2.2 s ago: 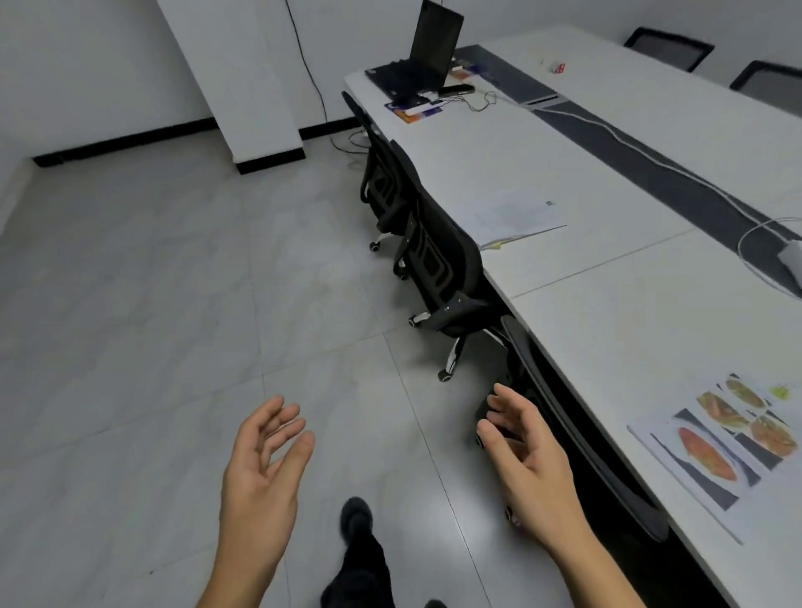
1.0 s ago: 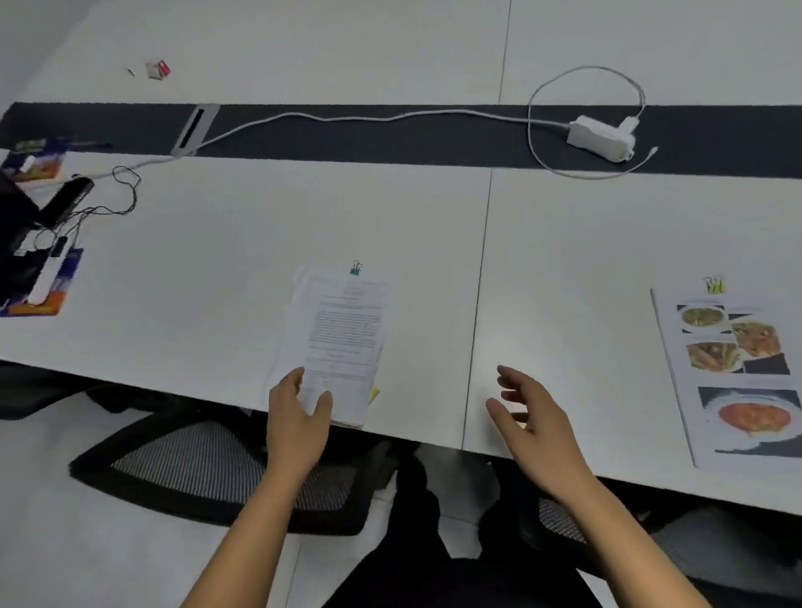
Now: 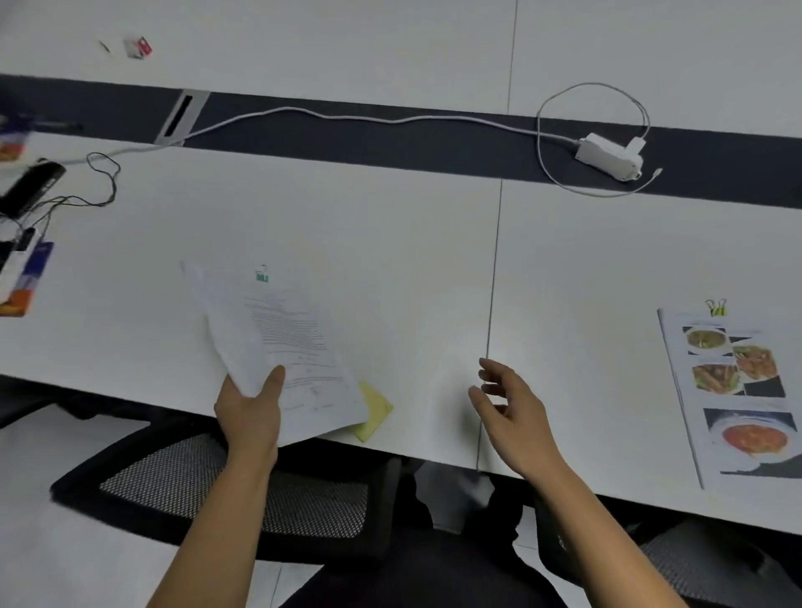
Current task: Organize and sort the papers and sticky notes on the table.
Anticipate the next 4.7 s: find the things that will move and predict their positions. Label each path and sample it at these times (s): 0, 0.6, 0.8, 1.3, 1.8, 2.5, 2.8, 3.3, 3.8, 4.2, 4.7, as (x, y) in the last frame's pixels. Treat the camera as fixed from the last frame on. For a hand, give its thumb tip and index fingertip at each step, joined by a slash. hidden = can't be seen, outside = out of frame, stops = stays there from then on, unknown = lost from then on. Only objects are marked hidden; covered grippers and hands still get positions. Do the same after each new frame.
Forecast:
text document with teal binder clip: (281, 351) (164, 394) (171, 372) (353, 313) outside outside hidden hidden outside outside outside
yellow sticky note pad: (372, 410) (362, 420) (381, 427) (563, 438) outside outside hidden hidden hidden outside outside
left hand: (283, 365)/(261, 355) (180, 447)/(161, 440) (187, 429)/(168, 421) (364, 362)/(349, 349) outside outside unknown
right hand: (476, 389)/(480, 359) (352, 430)/(368, 389) (361, 421)/(385, 405) (567, 450)/(571, 439) outside outside unknown

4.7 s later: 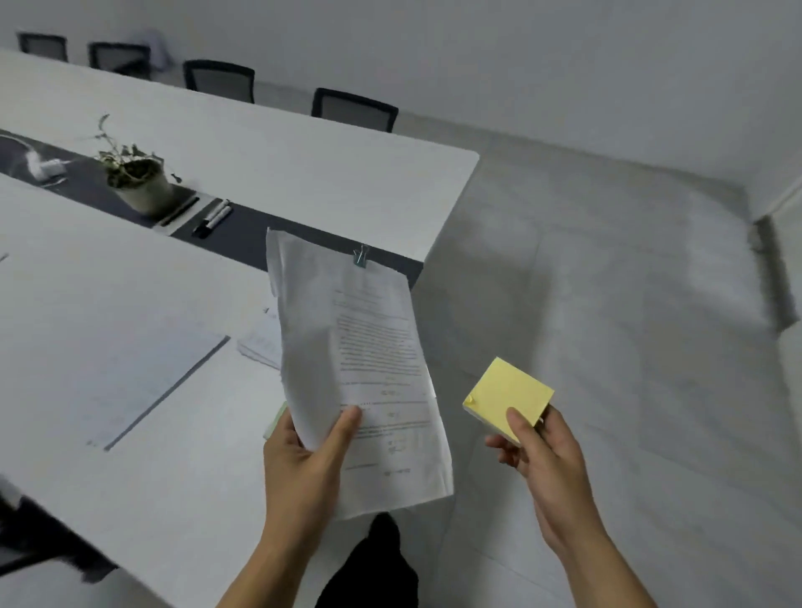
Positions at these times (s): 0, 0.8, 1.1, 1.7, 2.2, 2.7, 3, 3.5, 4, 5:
text document with teal binder clip: (360, 374) (339, 313) (314, 320) (324, 331) stops
yellow sticky note pad: (508, 400) (389, 275) (355, 272) (356, 294) (278, 410) (287, 423) stops
left hand: (355, 409)/(343, 393) (314, 325)/(291, 328) (307, 346)/(279, 343) (315, 407)/(296, 409) (299, 489)/(286, 495) (307, 508)/(287, 498) (302, 503)/(284, 497) (275, 463)/(246, 473) outside unknown
right hand: (512, 414)/(509, 397) (381, 291)/(384, 270) (353, 284)/(353, 266) (358, 290)/(359, 295) (293, 405)/(295, 409) (297, 413)/(315, 410) (299, 414)/(301, 401) (297, 385)/(287, 383) (201, 486)/(177, 481) outside

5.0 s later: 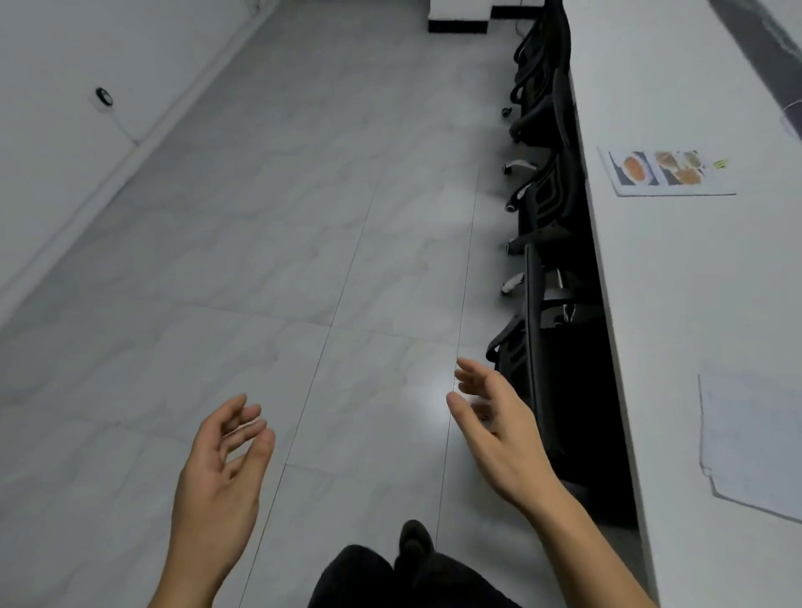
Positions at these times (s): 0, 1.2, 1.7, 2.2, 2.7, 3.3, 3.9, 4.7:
food photo printouts with yellow binder clip: (668, 170) (668, 170) (668, 170) (657, 171) (646, 164) (690, 183) (705, 210) (700, 188)
word list sheets with paper clip: (754, 441) (754, 441) (754, 441) (754, 441) (754, 441) (754, 441) (729, 411) (630, 335)
left hand: (267, 432)/(252, 397) (558, 70)/(573, 57) (656, 123)/(653, 121) (642, 163)/(632, 147) (631, 157)/(623, 142) (682, 156)/(694, 156) (690, 189)/(706, 189) (685, 166)/(704, 165)
right hand: (453, 395)/(458, 359) (619, 127)/(641, 126) (683, 139)/(708, 143) (683, 153)/(705, 162) (693, 152)/(717, 160) (686, 245)/(697, 273) (681, 324)/(698, 356) (607, 293)/(607, 307)

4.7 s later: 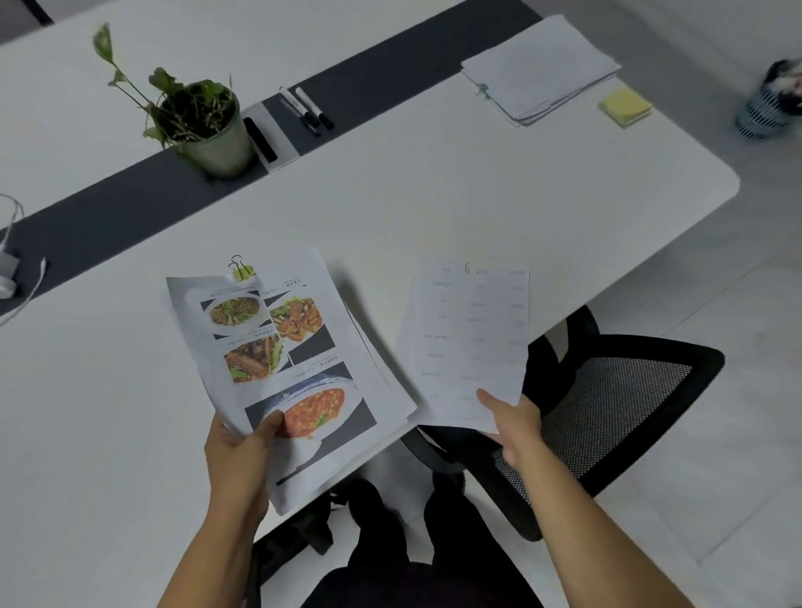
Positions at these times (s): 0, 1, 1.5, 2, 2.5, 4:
food photo printouts with yellow binder clip: (288, 376) (657, 287) outside outside outside outside
word list sheets with paper clip: (466, 345) outside outside outside outside outside
left hand: (281, 413)/(265, 390) (694, 345)/(682, 320) outside outside outside (609, 4)/(604, 21)
right hand: (478, 391)/(491, 381) outside outside outside outside outside

